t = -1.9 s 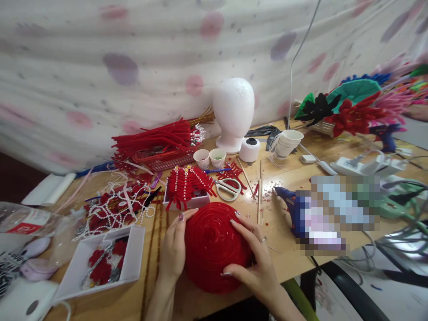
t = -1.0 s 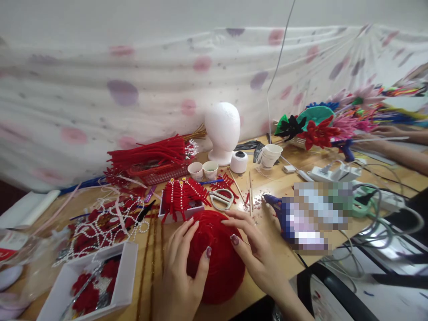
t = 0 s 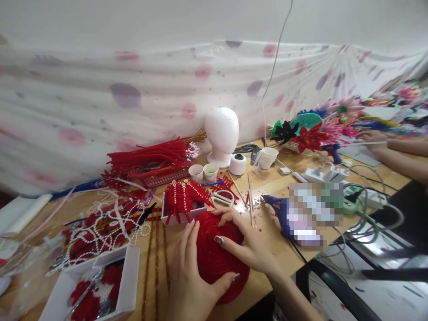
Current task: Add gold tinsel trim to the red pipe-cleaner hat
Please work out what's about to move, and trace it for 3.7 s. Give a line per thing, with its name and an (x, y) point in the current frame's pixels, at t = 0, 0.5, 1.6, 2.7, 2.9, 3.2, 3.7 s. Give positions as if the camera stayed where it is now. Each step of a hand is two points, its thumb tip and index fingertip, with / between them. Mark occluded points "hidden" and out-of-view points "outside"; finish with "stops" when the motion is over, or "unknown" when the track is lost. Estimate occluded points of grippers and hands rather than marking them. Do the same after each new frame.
left hand: (217, 262)/(196, 224) (216, 263)/(195, 225) (218, 262)/(196, 225) (184, 252)/(175, 238) (182, 255)/(184, 238) (200, 260)/(205, 240) (180, 257)/(177, 245)
right hand: (218, 238)/(221, 231) (216, 241)/(217, 225) (219, 219)/(220, 227) (270, 218)/(265, 211) (242, 256)/(243, 250) (238, 249)/(240, 257) (335, 229)/(334, 215)

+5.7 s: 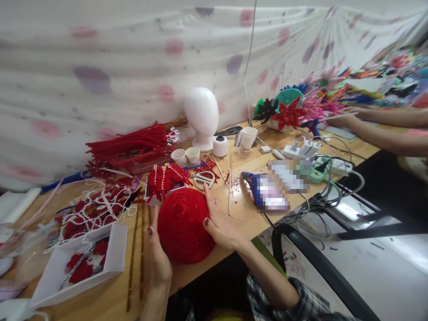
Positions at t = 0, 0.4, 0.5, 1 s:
red pipe-cleaner hat: (186, 226) (188, 227) (191, 227) (195, 225)
left hand: (148, 228)/(160, 207) (143, 232)/(154, 210) (154, 232)/(159, 211) (160, 240)/(154, 225)
right hand: (204, 218)/(201, 186) (223, 207)/(214, 181) (214, 211)/(210, 184) (236, 191)/(226, 179)

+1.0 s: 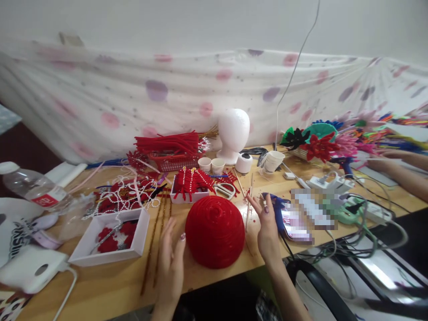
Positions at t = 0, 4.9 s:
red pipe-cleaner hat: (215, 232) (187, 206)
left hand: (182, 236)/(178, 221) (161, 205)/(166, 190)
right hand: (262, 208)/(250, 195) (287, 202)/(260, 190)

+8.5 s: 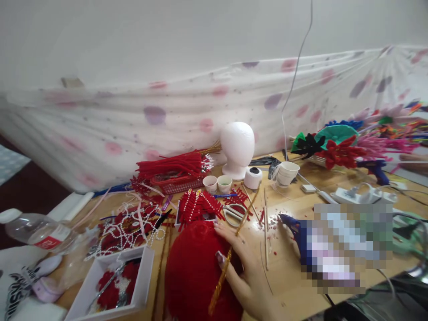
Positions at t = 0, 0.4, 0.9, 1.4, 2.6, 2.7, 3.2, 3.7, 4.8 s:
red pipe-cleaner hat: (201, 275) (199, 267) (197, 257) (198, 251) (187, 244) (188, 243) (193, 235) (196, 237) (212, 238)
gold tinsel pipe cleaner: (231, 250) (280, 265) (228, 306) (226, 277) (199, 270) (200, 268) (206, 252) (232, 307) (221, 213)
right hand: (221, 256)/(215, 232) (256, 243)/(244, 224) (235, 289)/(229, 273) (239, 278)/(238, 292) (223, 273)/(211, 277) (224, 270)/(213, 276) (239, 263)/(231, 259) outside/(333, 314) (326, 251)/(317, 258)

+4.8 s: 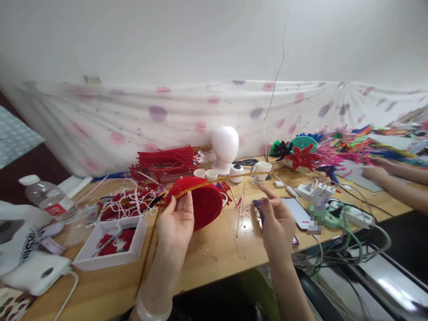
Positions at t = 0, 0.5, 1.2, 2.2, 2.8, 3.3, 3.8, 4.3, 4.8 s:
red pipe-cleaner hat: (196, 202) (197, 200) (179, 210) (190, 247) (192, 243) (191, 250) (186, 240) (202, 216) (203, 212)
gold tinsel pipe cleaner: (204, 185) (208, 184) (212, 192) (213, 253) (222, 238) (211, 250) (204, 243) (206, 237) (203, 238)
left hand: (175, 199)/(175, 189) (177, 188)/(177, 181) (154, 195)/(151, 186) (181, 245)/(181, 236) (174, 239)/(180, 225) (194, 247)/(184, 230) (192, 240)/(182, 226) (189, 235)/(183, 216) (182, 237)/(181, 221)
right hand: (262, 199)/(260, 208) (288, 216)/(292, 224) (235, 201)/(231, 201) (238, 247)/(236, 243) (241, 235)/(237, 236) (217, 250)/(217, 247) (214, 241)/(213, 242) (219, 234)/(220, 233) (223, 228)/(223, 229)

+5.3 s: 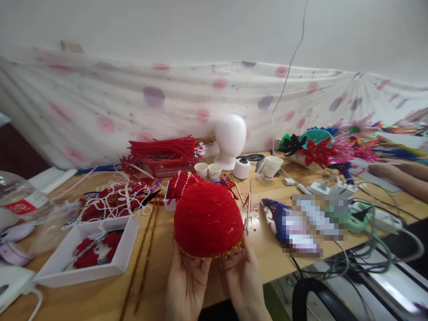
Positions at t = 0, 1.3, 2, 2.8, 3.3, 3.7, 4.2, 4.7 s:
red pipe-cleaner hat: (208, 220) (216, 224) (215, 229) (212, 215) (202, 230) (206, 235) (204, 236) (199, 237)
gold tinsel pipe cleaner: (211, 257) (216, 263) (214, 270) (204, 244) (175, 289) (176, 306) (169, 312) (175, 304)
left hand: (181, 242)/(176, 230) (188, 233)/(197, 218) (191, 236)/(199, 223) (169, 226)/(181, 220) (209, 259)/(199, 254) (220, 268)/(207, 262) (219, 276)/(208, 266) (211, 277)/(201, 264)
right hand: (242, 230)/(231, 229) (243, 232)/(237, 228) (246, 231)/(235, 233) (244, 227)/(241, 237) (242, 248)/(232, 259) (248, 257)/(247, 255) (235, 251)/(234, 257) (315, 280)/(314, 281)

